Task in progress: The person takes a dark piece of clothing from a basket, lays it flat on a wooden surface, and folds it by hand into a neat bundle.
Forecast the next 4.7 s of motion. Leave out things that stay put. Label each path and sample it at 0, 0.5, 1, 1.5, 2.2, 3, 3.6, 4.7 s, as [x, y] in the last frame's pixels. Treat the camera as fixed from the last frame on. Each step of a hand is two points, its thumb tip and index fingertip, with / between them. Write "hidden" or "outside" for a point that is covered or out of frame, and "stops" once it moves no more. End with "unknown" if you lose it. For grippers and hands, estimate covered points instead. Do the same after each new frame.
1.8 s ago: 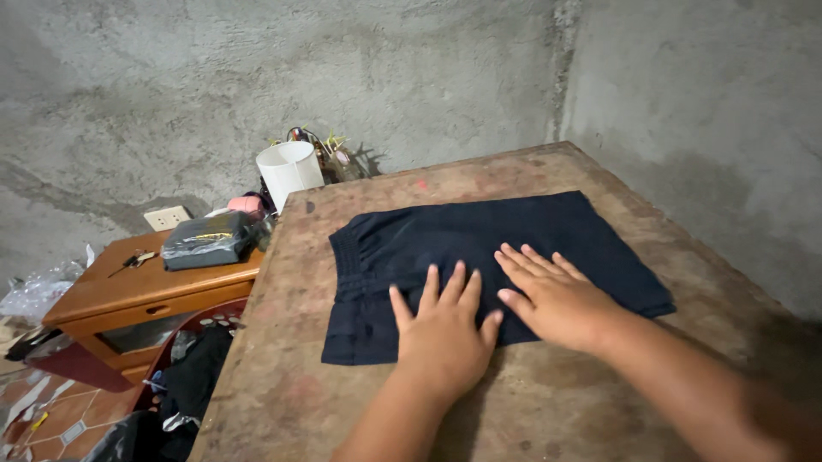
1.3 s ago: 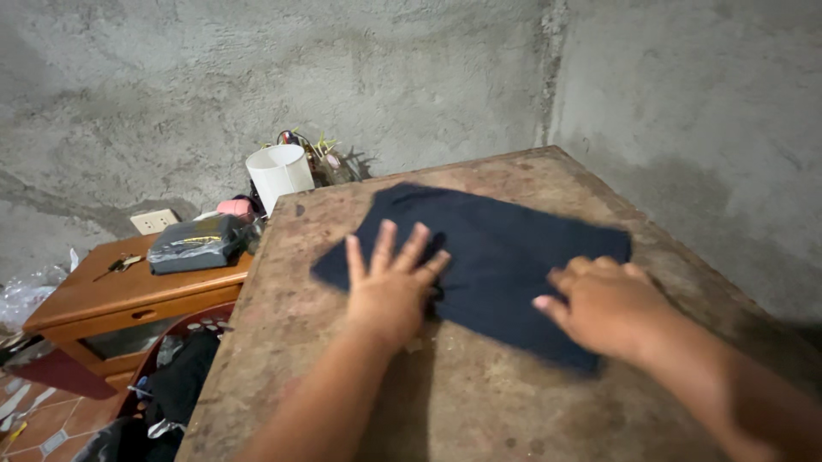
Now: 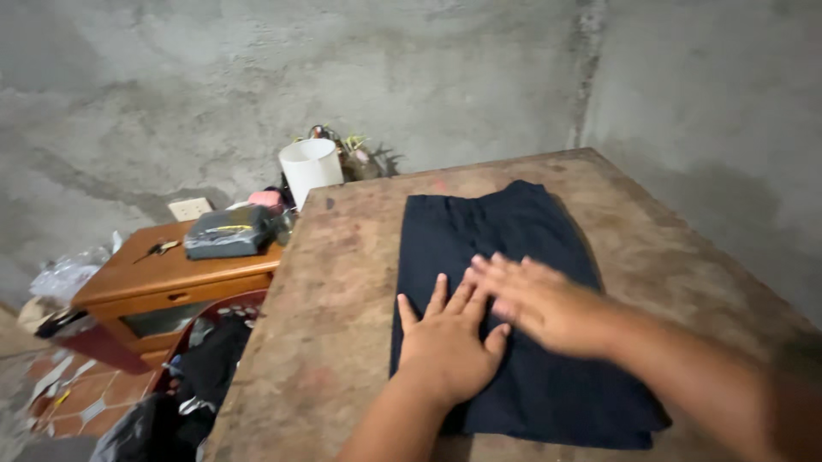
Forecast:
dark navy shorts: [506, 314] [506, 314] [506, 314] [506, 314] [509, 313] [494, 245] [496, 269] [488, 264]
left hand: [504, 329]/[478, 275] [505, 330]/[479, 276] [370, 306]/[394, 286] [396, 348]/[419, 327] [421, 327]/[426, 308] [407, 246]/[409, 261] [419, 277]/[422, 253] [411, 269]/[395, 259]
right hand: [500, 308]/[476, 273] [508, 283]/[485, 257] [616, 308]/[589, 291] [624, 351]/[589, 335] [608, 326]/[589, 321] [575, 219]/[577, 217] [577, 248]/[575, 241] [569, 243]/[584, 248]

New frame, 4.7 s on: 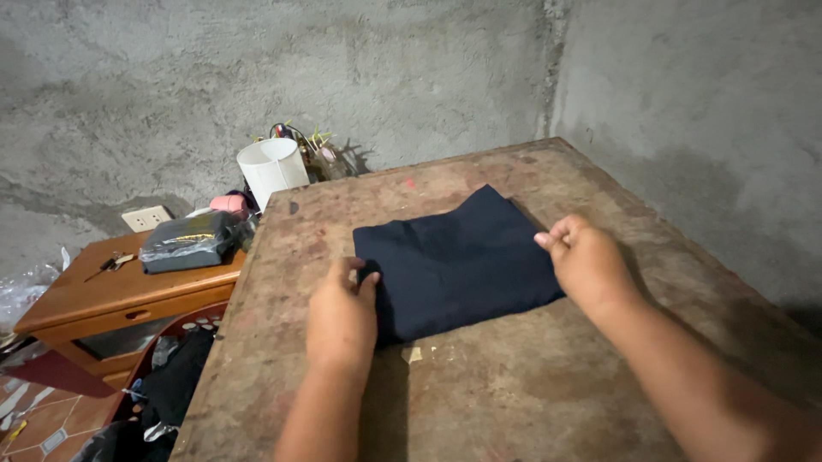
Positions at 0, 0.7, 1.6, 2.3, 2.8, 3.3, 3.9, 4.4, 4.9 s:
dark navy shorts: [455, 267] [461, 270] [465, 275] [465, 275] [465, 275] [465, 275] [475, 327] [464, 298] [457, 296]
left hand: [375, 275]/[358, 265] [482, 270]/[470, 242] [452, 273]/[444, 241] [426, 261]/[384, 231] [424, 272]/[380, 245] [444, 243]/[418, 211] [443, 255]/[418, 248] [390, 249]/[347, 244] [441, 279]/[422, 245]
right hand: [540, 238]/[556, 242] [540, 247]/[558, 249] [434, 253]/[427, 227] [483, 241]/[494, 207] [523, 248]/[526, 218] [521, 263]/[515, 225] [610, 208]/[603, 189] [569, 223]/[557, 207] [463, 282]/[456, 258]

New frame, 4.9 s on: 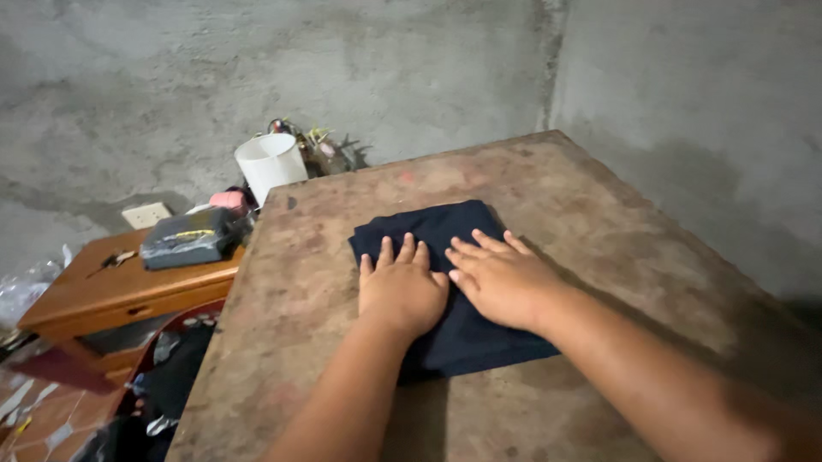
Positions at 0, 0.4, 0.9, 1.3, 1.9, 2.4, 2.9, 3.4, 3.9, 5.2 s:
dark navy shorts: [457, 290] [457, 290] [457, 290] [457, 290] [457, 290] [457, 290] [457, 290] [457, 290] [457, 290] [438, 315]
left hand: [437, 273]/[419, 240] [435, 272]/[414, 239] [433, 265]/[408, 235] [433, 277]/[404, 239] [419, 283]/[400, 254] [408, 273]/[383, 245] [408, 277]/[384, 248] [406, 279]/[383, 250] [408, 279]/[383, 249] [401, 269]/[414, 218]
right hand: [459, 276]/[453, 252] [441, 245]/[445, 220] [436, 261]/[432, 238] [474, 315]/[462, 266] [479, 317]/[471, 266] [403, 261]/[395, 240] [418, 252]/[422, 218] [454, 240]/[465, 219] [487, 280]/[487, 236] [550, 227]/[536, 217]

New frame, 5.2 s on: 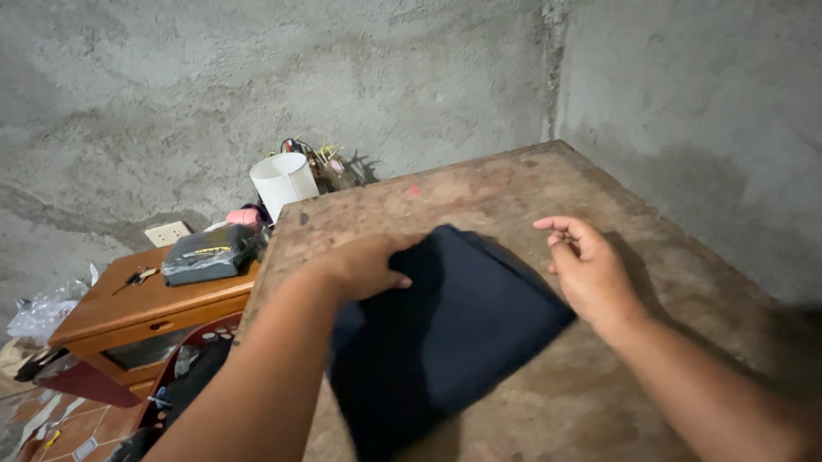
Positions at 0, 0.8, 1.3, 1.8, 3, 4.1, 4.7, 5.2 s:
left hand: [407, 282]/[419, 234] [401, 301]/[386, 264] [398, 300]/[377, 264] [410, 303]/[393, 272] [393, 311]/[376, 273] [369, 271]/[341, 237] [442, 309]/[432, 265] [446, 302]/[430, 263]
right hand: [550, 239]/[537, 229] [412, 298]/[410, 262] [459, 260]/[471, 225] [435, 306]/[436, 268] [510, 289]/[518, 251] [508, 269]/[497, 231] [442, 376]/[434, 311] [513, 335]/[514, 283]

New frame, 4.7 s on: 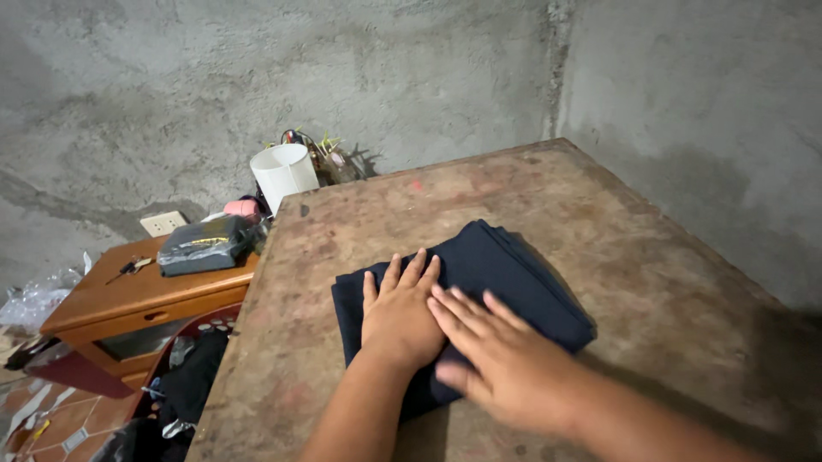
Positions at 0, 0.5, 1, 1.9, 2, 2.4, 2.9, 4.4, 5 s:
dark navy shorts: [457, 321] [457, 321] [457, 321] [457, 321] [457, 321] [457, 321] [458, 317] [428, 302] [428, 302]
left hand: [446, 298]/[436, 255] [450, 292]/[434, 253] [440, 261]/[412, 232] [427, 335]/[393, 291] [426, 337]/[397, 289] [423, 339]/[396, 293] [416, 257]/[402, 241] [410, 311]/[381, 271] [402, 324]/[406, 281]
right hand: [447, 364]/[439, 300] [516, 326]/[518, 275] [518, 325]/[519, 274] [453, 335]/[449, 278] [431, 358]/[424, 309] [433, 287]/[424, 252] [509, 263]/[530, 219] [473, 299]/[466, 254] [492, 304]/[486, 256]

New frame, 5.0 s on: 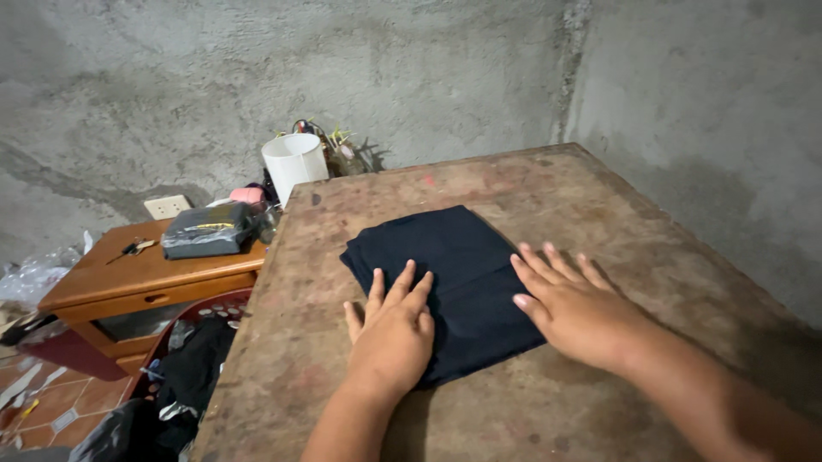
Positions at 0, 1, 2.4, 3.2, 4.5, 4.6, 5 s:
left hand: [424, 313]/[428, 271] [442, 316]/[399, 274] [431, 317]/[404, 271] [500, 315]/[460, 276] [449, 308]/[418, 266] [447, 307]/[415, 270] [446, 307]/[414, 275]
right hand: [515, 297]/[509, 251] [431, 259]/[428, 234] [493, 279]/[477, 248] [495, 282]/[480, 252] [408, 287]/[388, 268] [403, 281]/[384, 267] [446, 252]/[440, 230]

